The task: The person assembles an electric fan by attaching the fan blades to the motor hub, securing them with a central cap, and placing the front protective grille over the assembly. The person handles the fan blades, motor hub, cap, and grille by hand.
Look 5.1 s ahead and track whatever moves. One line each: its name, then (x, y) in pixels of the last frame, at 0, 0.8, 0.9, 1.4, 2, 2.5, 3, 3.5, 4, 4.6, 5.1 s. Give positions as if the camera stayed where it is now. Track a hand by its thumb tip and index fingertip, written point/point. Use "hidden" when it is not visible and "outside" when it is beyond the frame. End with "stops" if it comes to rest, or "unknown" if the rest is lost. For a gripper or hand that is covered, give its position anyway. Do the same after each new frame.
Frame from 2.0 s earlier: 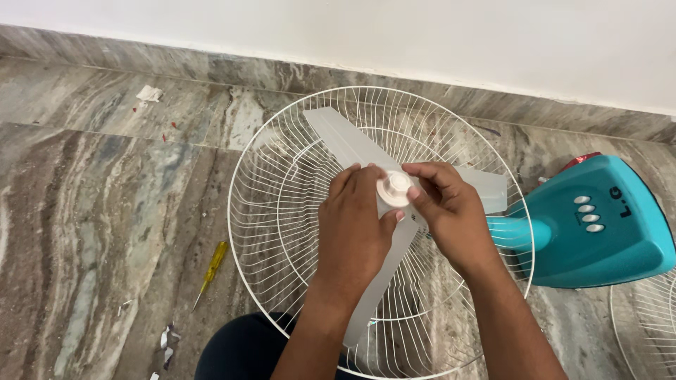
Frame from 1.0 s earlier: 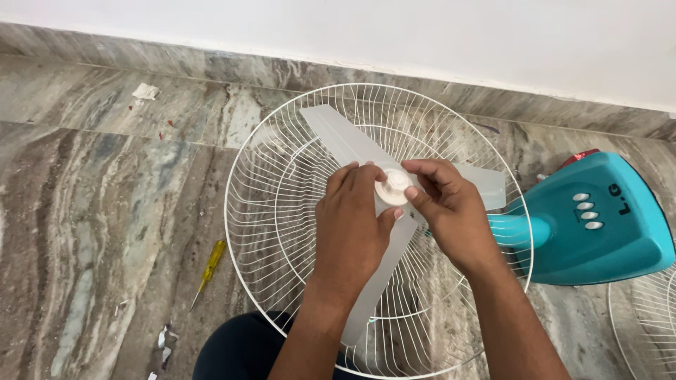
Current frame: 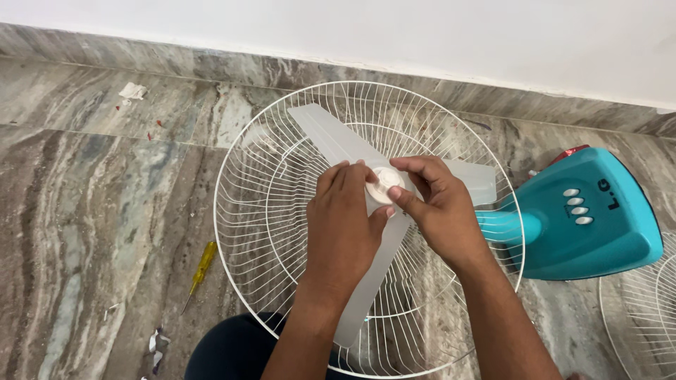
left hand: (393, 213)/(370, 173) (396, 211)/(381, 166) (394, 214)/(375, 175) (393, 214)/(376, 175) (392, 213)/(376, 170) (387, 212)/(377, 161) (392, 212)/(371, 171) (393, 215)/(383, 167) (392, 216)/(382, 164) (395, 216)/(383, 168) (398, 218)/(387, 170)
right hand: (392, 191)/(392, 165) (400, 190)/(396, 168) (403, 185)/(397, 166) (400, 186)/(398, 163) (388, 195)/(392, 162) (385, 200)/(396, 155) (388, 191)/(393, 149) (382, 191)/(400, 142) (382, 196)/(405, 140) (384, 192)/(399, 148) (384, 195)/(401, 147)

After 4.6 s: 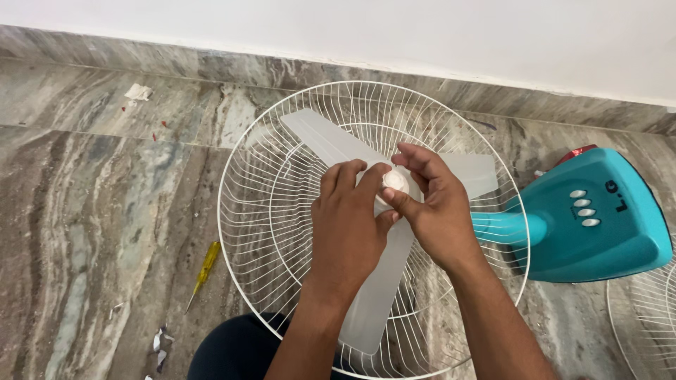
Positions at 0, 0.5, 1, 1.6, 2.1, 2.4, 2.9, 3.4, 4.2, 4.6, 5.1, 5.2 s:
white central fan cap: (394, 183) (396, 185) (391, 185) (393, 186) (389, 184) (389, 185) (390, 186) (388, 186) (389, 187) (390, 187) (390, 186) (386, 195)
translucent three-blade fan propeller: (392, 193) (393, 194) (389, 195) (391, 196) (387, 194) (387, 195) (387, 196) (385, 196) (385, 197) (386, 197) (383, 194) (377, 191)
right hand: (386, 193)/(400, 148) (385, 196)/(402, 147) (389, 195)/(405, 143) (393, 197)/(405, 147) (401, 186)/(399, 157) (399, 190)/(400, 158) (391, 197)/(394, 163) (386, 200)/(399, 159) (382, 199)/(391, 178) (386, 198)/(390, 178) (393, 196)/(398, 171) (405, 199)/(412, 170)

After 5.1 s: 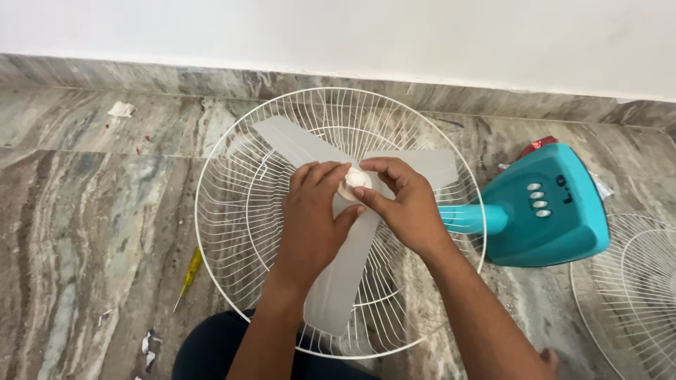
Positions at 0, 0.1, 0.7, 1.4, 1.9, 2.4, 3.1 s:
white wire front grille: (637, 298) (637, 298) (637, 298) (637, 298) (638, 327) (638, 330) outside
left hand: (362, 210)/(347, 166) (364, 206)/(349, 164) (563, 241)/(565, 182) outside (630, 315)/(605, 268) (637, 307)/(618, 263) outside
right hand: (358, 191)/(362, 168) (369, 193)/(375, 166) (566, 200)/(577, 164) outside outside outside outside

